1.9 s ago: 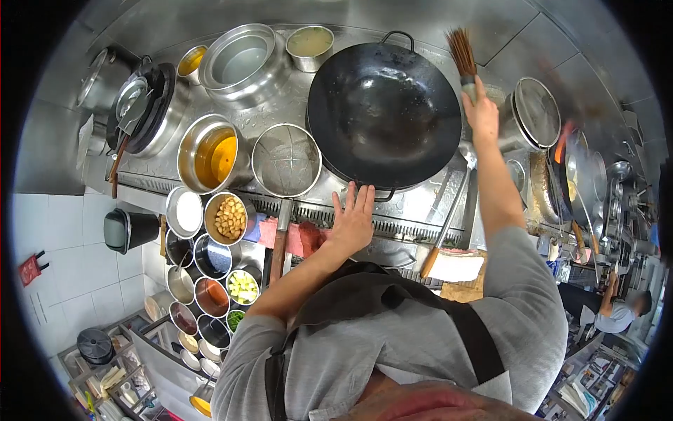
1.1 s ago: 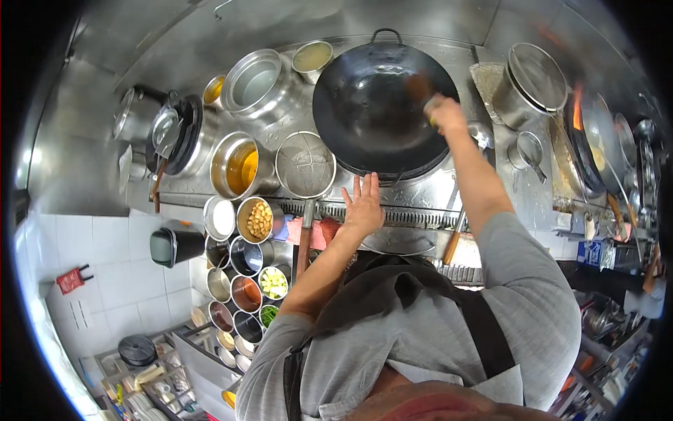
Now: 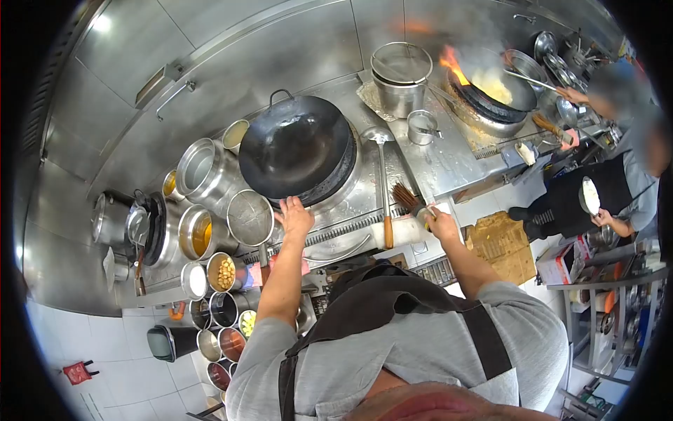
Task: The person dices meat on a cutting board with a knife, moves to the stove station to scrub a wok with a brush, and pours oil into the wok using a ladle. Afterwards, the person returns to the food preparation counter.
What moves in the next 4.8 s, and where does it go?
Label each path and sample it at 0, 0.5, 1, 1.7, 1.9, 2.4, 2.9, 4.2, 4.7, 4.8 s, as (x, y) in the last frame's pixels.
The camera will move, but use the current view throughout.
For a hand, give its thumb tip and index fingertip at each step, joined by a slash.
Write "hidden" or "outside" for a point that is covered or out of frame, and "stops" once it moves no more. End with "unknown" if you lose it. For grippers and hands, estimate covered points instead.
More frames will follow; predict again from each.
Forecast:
large black wok: (294, 147) (293, 182) (293, 162) (295, 152) stops
fine mesh strainer with wire handle: (402, 63) (402, 63) (402, 63) (402, 63) (402, 63) (389, 62) (371, 70) (287, 146) (298, 148) (298, 148)
left hand: (310, 212)/(293, 196) (302, 230)/(298, 226) (312, 208)/(309, 205) (435, 131)/(431, 131) (450, 108)/(442, 119) (395, 87)/(400, 90) (395, 127)/(397, 122) (285, 222)/(280, 221) (276, 254)/(284, 251) (282, 268)/(285, 263)
right hand: (425, 217)/(432, 208) (435, 285)/(445, 279) (429, 297)/(436, 290) (465, 247)/(470, 245) (469, 256)/(473, 254) (457, 276)/(459, 271) (458, 299)/(462, 297) (413, 272)/(414, 270) (384, 228)/(397, 212) (395, 214)/(405, 209)

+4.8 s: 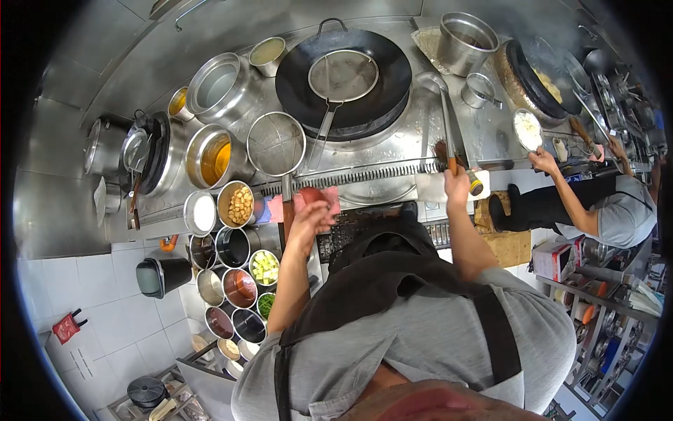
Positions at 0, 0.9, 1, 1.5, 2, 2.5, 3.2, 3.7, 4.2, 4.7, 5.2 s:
long steel ladle with wooden grip: (447, 126) (463, 79) (461, 81) (468, 88) (512, 51) (501, 43) (499, 43) (511, 36) (463, 26) (409, 23) (503, 10)
left hand: (324, 208)/(325, 203) (359, 194)/(356, 191) (362, 200)/(358, 197) (358, 204)/(355, 200) (360, 207)/(358, 201) (359, 208)/(355, 203) (369, 196)/(366, 191) (297, 181)/(316, 182) (336, 150)/(339, 148) (380, 155)/(379, 157) (403, 157)/(405, 163)
right hand: (447, 171)/(455, 168) (483, 147)/(482, 143) (480, 151)/(479, 147) (485, 157)/(484, 157) (543, 94)/(539, 76) (527, 54)/(524, 51) (525, 45)/(530, 40) (546, 48)/(555, 49) (518, 43)/(523, 42) (467, 24)/(465, 14) (551, 24)/(543, 13)

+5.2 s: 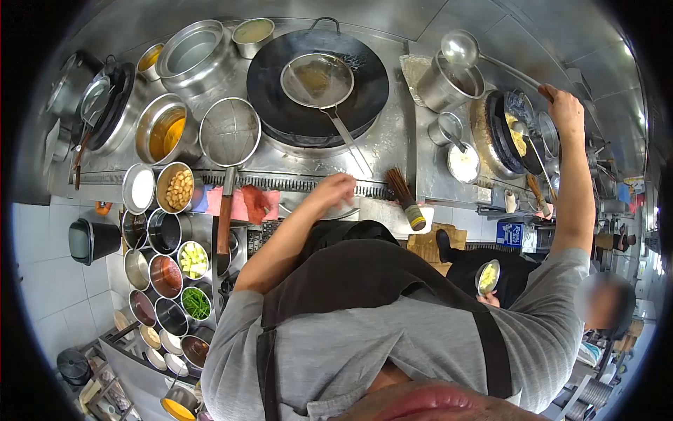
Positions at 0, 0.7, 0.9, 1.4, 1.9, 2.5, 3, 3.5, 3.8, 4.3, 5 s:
long steel ladle with wooden grip: (507, 68) (482, 89) (483, 94) (504, 97) (488, 73) (406, 58) (506, 73) (480, 92) (484, 94) (502, 90) (405, 71)
left hand: (356, 182)/(355, 188) (257, 278)/(255, 279) (271, 299)/(269, 298) (256, 263)/(258, 265) (259, 269)/(262, 273) (254, 279)/(257, 281) (261, 263)/(262, 267) (262, 277)/(260, 278) (264, 277)/(264, 279) (258, 259)/(262, 260) (256, 268)/(259, 271)
right hand: (550, 98)/(546, 85) (504, 93)/(508, 89) (504, 98)/(511, 94) (531, 117)/(539, 121) (533, 107)/(537, 109) (467, 71)/(459, 59) (540, 91)/(537, 87) (503, 94)/(505, 92) (509, 103)/(518, 106) (539, 118)/(543, 119) (465, 92)/(468, 86)

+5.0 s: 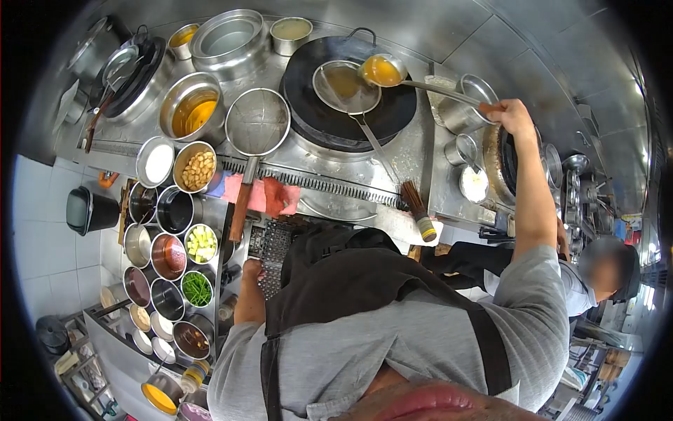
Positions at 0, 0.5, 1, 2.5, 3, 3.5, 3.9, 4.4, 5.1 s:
long steel ladle with wooden grip: (440, 91) (480, 63) (515, 111) (507, 101) (421, 85) (508, 72) (512, 110) (508, 118) (515, 109)
left hand: (261, 262)/(263, 266) (267, 271)/(270, 273) (270, 250)/(272, 254) (266, 257)/(268, 261) (263, 269)/(266, 270) (268, 267)/(269, 269) (269, 263)/(270, 267) (271, 268)/(270, 272) (268, 261)/(269, 266)
right hand: (491, 116)/(493, 112) (532, 97)/(524, 80) (538, 121)/(540, 122) (546, 134)/(549, 134) (478, 102)/(481, 94) (549, 103)/(544, 92) (530, 118)/(535, 122) (522, 129)/(529, 130) (547, 143)/(549, 139)

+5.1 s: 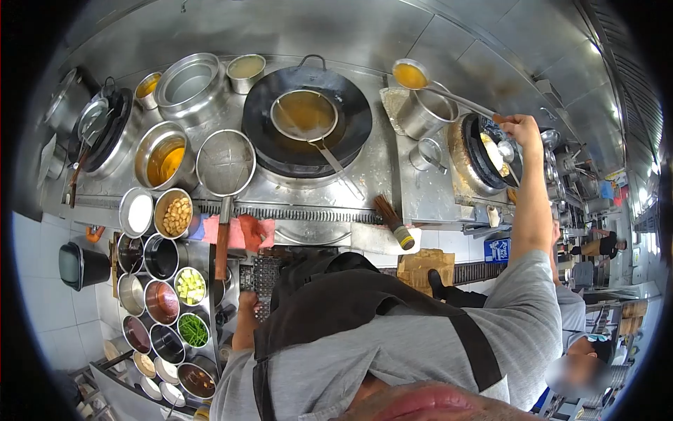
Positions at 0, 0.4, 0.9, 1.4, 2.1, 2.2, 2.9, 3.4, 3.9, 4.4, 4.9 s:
fine mesh strainer with wire handle: (304, 115) (304, 115) (304, 115) (304, 115) (304, 115) (304, 115) (358, 86) (298, 123) (322, 59) (360, 77) (390, 61)
long steel ladle with wooden grip: (461, 101) (371, 109) (426, 128) (409, 201) (396, 202) stops
left hand: (258, 295)/(259, 300) (244, 302)/(247, 306) (247, 320)/(245, 319) (242, 293)/(243, 300) (242, 312)/(243, 312) (242, 312)/(243, 312) (246, 316)/(248, 321) (250, 296)/(249, 299) (250, 304)/(248, 308) (272, 298)/(268, 299) (263, 304)/(264, 311)
right hand: (503, 126)/(505, 121) (430, 120)/(428, 107) (445, 194)/(448, 185) (416, 252)/(421, 249) (383, 193)/(376, 195) (355, 183)/(347, 185) (394, 166)/(396, 156) (354, 192)/(352, 187) (371, 133)/(369, 126) (415, 102)/(406, 96) (418, 160)/(419, 146)

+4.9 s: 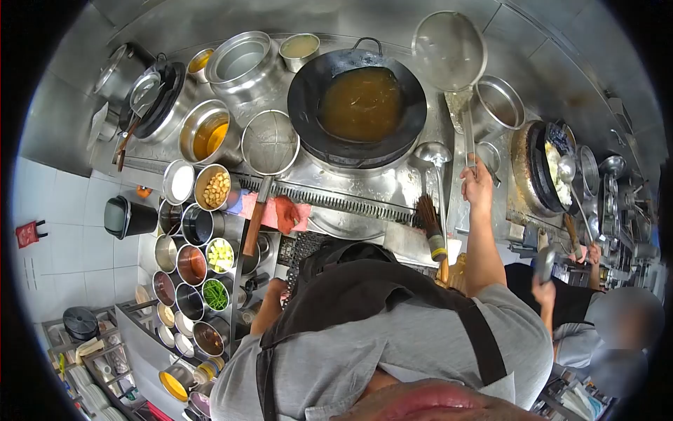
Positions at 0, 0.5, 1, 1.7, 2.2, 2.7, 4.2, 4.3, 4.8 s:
fine mesh strainer with wire handle: (449, 52) (363, 102) (350, 69) (460, 71) (507, 96) (507, 96) hidden hidden hidden
left hand: (289, 282)/(288, 289) (280, 282)/(279, 282) (273, 299)/(276, 303) (294, 302)/(295, 306) (308, 282)/(305, 282) (305, 306)/(304, 311) outside outside outside
right hand: (466, 170)/(470, 154) (397, 178)/(397, 170) (386, 152)/(385, 144) (483, 162)/(485, 147) (532, 172)/(521, 173) (440, 243)/(439, 253) (307, 340)/(306, 332) (309, 334)/(307, 325) (283, 331)/(283, 325)

